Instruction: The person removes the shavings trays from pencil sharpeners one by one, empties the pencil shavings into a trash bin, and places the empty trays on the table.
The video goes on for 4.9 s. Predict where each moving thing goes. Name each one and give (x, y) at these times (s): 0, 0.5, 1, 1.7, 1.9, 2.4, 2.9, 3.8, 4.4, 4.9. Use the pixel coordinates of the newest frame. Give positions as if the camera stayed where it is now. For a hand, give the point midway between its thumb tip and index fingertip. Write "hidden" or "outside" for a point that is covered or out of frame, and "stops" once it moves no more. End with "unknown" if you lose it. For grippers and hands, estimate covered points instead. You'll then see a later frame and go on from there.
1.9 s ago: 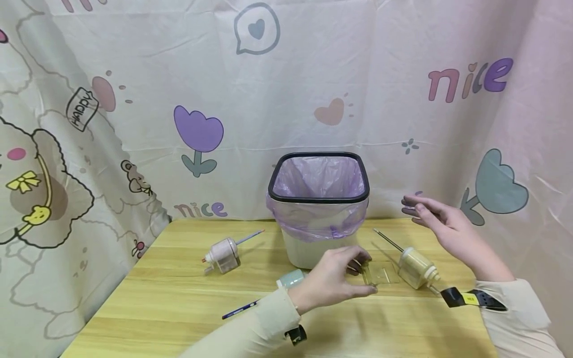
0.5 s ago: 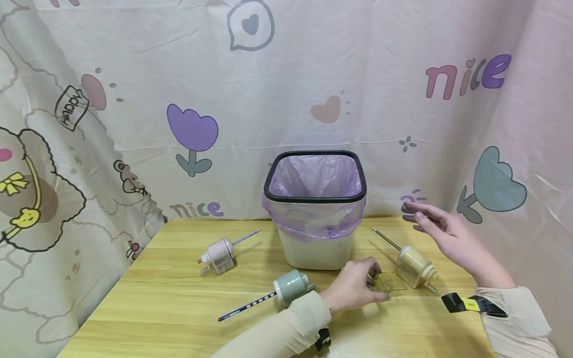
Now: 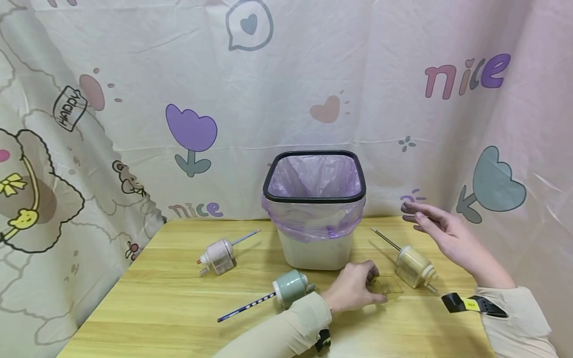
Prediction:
left hand: (379, 294) (377, 295) (373, 295) (361, 296) (356, 301) (343, 307) (326, 314) (296, 325) (282, 326) (273, 319)
right hand: (407, 211) (414, 212) (419, 211) (421, 211) (420, 213) (412, 219) (398, 228) (363, 242) (337, 255) (314, 267)

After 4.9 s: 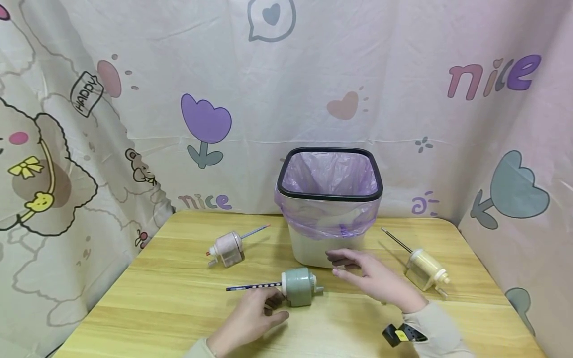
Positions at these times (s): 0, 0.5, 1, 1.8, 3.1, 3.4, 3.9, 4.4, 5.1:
green pencil sharpener with blue pencil: (298, 286) (298, 286) (298, 286) (297, 286) (321, 270) (329, 270) stops
left hand: (282, 315) (279, 310) (278, 308) (275, 308) (291, 287) (305, 288) (313, 282) stops
right hand: (326, 265) (305, 277) (298, 281) (293, 284) (320, 269) (328, 268) (328, 270) stops

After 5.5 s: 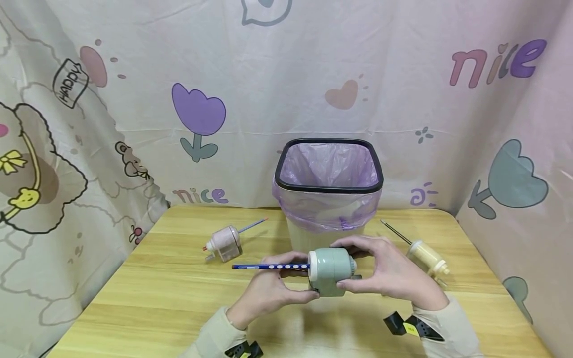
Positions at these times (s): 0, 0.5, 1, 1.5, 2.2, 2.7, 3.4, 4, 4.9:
green pencil sharpener with blue pencil: (329, 270) (337, 266) (340, 264) (341, 264) (338, 272) (338, 278) (336, 284) (330, 293) (328, 296)
gray-green transparent shavings tray: (313, 282) (315, 278) (313, 274) (310, 270) (301, 256) (293, 249) (289, 246) (287, 243) (285, 241)
left hand: (314, 281) (310, 278) (305, 275) (300, 273) (288, 260) (280, 255) (276, 250) (273, 247) (272, 245)
right hand: (330, 268) (336, 265) (338, 263) (339, 263) (337, 270) (338, 277) (336, 284) (330, 293) (327, 297)

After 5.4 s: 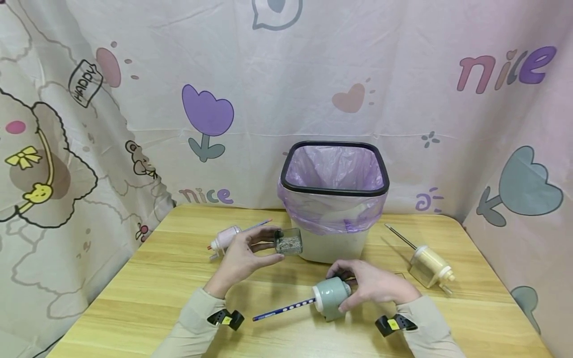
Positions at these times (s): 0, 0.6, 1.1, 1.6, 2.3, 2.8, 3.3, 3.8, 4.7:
gray-green transparent shavings tray: (288, 242) (271, 227) (259, 207) (261, 192) (267, 177) (274, 170) (285, 166) (291, 165) (298, 163)
left hand: (275, 244) (257, 231) (243, 212) (245, 194) (253, 179) (260, 172) (272, 167) (279, 164) (290, 161)
right hand: (329, 298) (351, 259) (384, 222) (387, 186) (378, 179) stops

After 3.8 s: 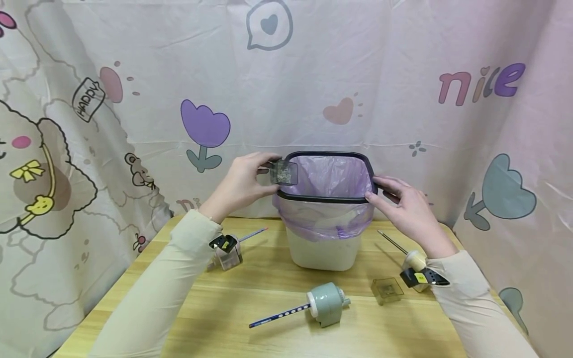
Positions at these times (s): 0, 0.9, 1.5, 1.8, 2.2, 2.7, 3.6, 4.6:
gray-green transparent shavings tray: (285, 173) (291, 171) (295, 172) (298, 172) (299, 173) (296, 174) (291, 175) (263, 191)
left hand: (274, 172) (284, 170) (286, 170) (289, 168) (293, 170) (294, 171) (280, 173) (251, 196)

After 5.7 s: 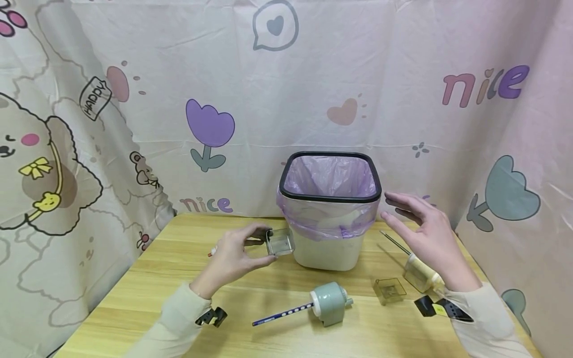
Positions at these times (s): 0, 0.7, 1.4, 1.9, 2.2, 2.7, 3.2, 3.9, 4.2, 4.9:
gray-green transparent shavings tray: (279, 242) (283, 265) (288, 281) (291, 286) (292, 289) (296, 292) stops
left hand: (268, 247) (272, 270) (278, 285) (280, 292) (281, 294) (284, 298) (285, 299) (268, 274) (258, 261) (230, 239)
right hand: (381, 206) (382, 228) (378, 245) (371, 251) (368, 252) (364, 252) (357, 254) (345, 258) (337, 261) (319, 270)

